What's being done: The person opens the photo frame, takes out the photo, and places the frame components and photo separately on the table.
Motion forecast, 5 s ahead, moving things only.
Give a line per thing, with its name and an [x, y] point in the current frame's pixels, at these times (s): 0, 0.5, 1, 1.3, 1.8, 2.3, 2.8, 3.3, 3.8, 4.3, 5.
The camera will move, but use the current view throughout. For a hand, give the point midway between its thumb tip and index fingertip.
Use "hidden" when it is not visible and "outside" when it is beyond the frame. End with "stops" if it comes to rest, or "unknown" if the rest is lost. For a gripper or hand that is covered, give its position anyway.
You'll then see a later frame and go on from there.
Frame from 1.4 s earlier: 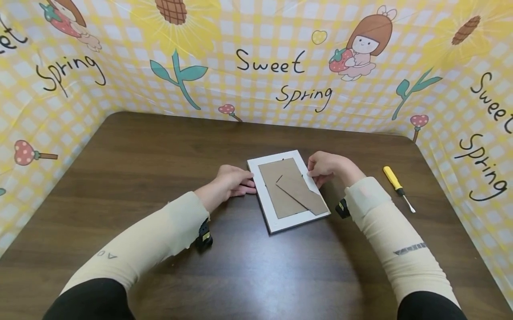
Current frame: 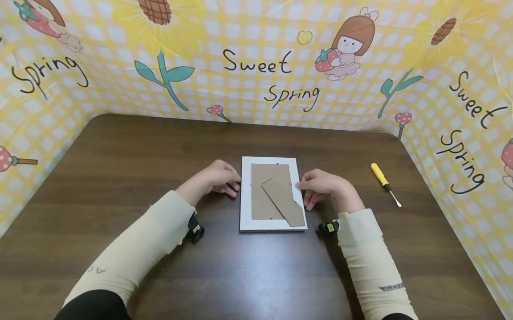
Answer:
cream wooden picture frame: [272, 193] [269, 194] [266, 194] [265, 195] [266, 193] [265, 189] [263, 185] [263, 184] [265, 183] [269, 182] [270, 181]
brown backing board with stand: [272, 191] [269, 192] [267, 193] [265, 194] [267, 191] [266, 188] [265, 185] [266, 182] [268, 181] [273, 182] [276, 183]
left hand: [233, 179] [230, 190] [229, 193] [228, 192] [229, 185] [229, 179] [229, 174] [233, 171] [238, 167] [246, 165] [252, 164]
right hand: [291, 189] [285, 192] [281, 195] [280, 196] [281, 196] [280, 194] [277, 193] [275, 193] [274, 195] [279, 187] [269, 142]

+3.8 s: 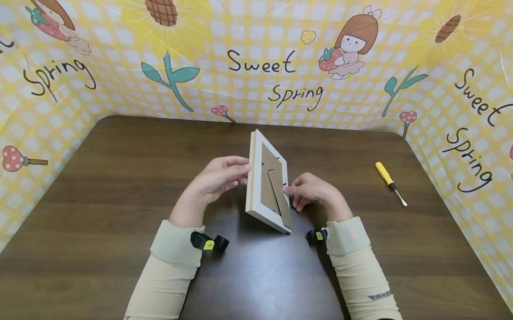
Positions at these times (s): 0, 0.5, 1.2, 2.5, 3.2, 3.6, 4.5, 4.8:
cream wooden picture frame: [269, 182] [273, 181] [275, 180] [277, 179] [282, 179] [292, 178] stops
brown backing board with stand: [273, 180] [277, 181] [280, 182] [285, 186] [288, 191] hidden hidden hidden
left hand: [243, 165] [251, 163] [256, 163] [257, 211] [274, 217] [280, 219] [277, 218] [275, 216]
right hand: [278, 194] [283, 186] [273, 141] [266, 142] [273, 142] [284, 141] [295, 142] [300, 143]

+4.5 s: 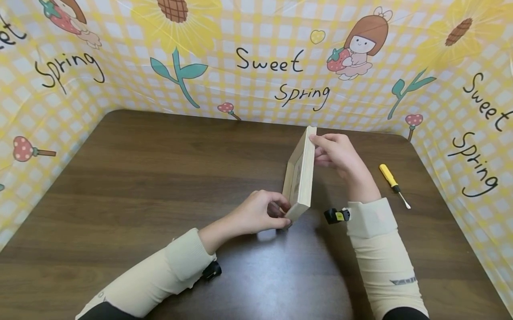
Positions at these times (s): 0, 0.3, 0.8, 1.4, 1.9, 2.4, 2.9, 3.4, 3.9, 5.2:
cream wooden picture frame: [300, 175] [300, 176] [294, 180] [290, 186] [289, 191] stops
photo of potted plant: [297, 177] [296, 179] [292, 182] [287, 185] [286, 191] [285, 193] [286, 195] stops
left hand: [281, 216] [279, 214] [276, 216] [272, 220] [267, 221] [266, 222] [261, 200] [243, 178] [251, 183] [254, 187]
right hand: [301, 141] [306, 143] [306, 150] [300, 159] [300, 169] [301, 173] [305, 177] [308, 180] [305, 186] [304, 187]

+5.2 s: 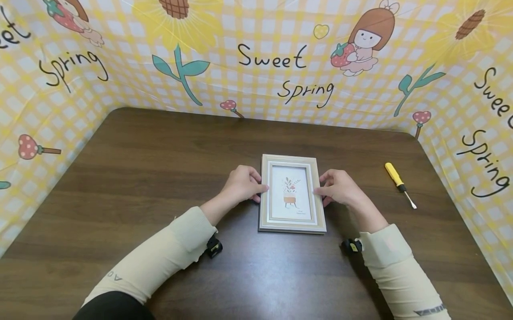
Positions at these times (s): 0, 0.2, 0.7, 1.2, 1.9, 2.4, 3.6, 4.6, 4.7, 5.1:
cream wooden picture frame: [291, 192] [291, 192] [289, 190] [294, 189] [311, 190] [325, 188] [347, 192] [354, 195] stops
left hand: [256, 185] [256, 185] [254, 183] [258, 182] [275, 181] [288, 181] [310, 186] [316, 189] stops
right hand: [307, 186] [307, 185] [306, 185] [310, 184] [326, 183] [340, 182] [362, 184] [370, 187] stops

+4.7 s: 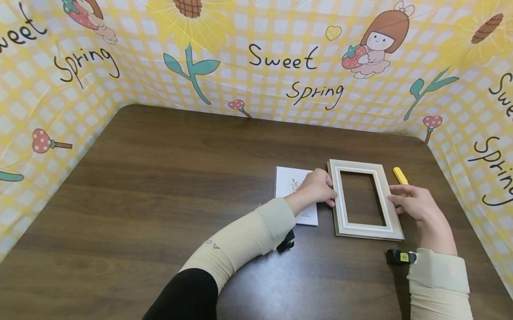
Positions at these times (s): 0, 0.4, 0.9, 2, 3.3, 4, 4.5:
left hand: [324, 191] [326, 190] [310, 172] [261, 178] [270, 195] [267, 197] [264, 191]
right hand: [378, 192] [381, 191] [386, 185] [332, 158] [303, 187] stops

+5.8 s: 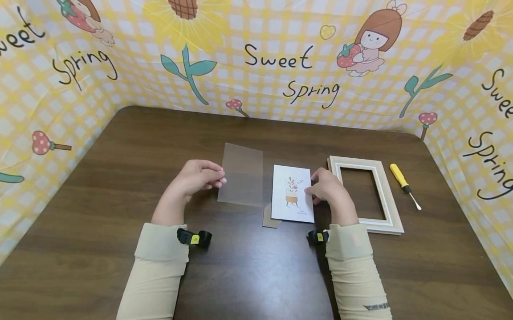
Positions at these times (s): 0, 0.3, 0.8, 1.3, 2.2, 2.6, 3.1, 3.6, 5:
left hand: [216, 173] [212, 175] [213, 180] [211, 181] [245, 175] [263, 184] [266, 183] [266, 186] [268, 175]

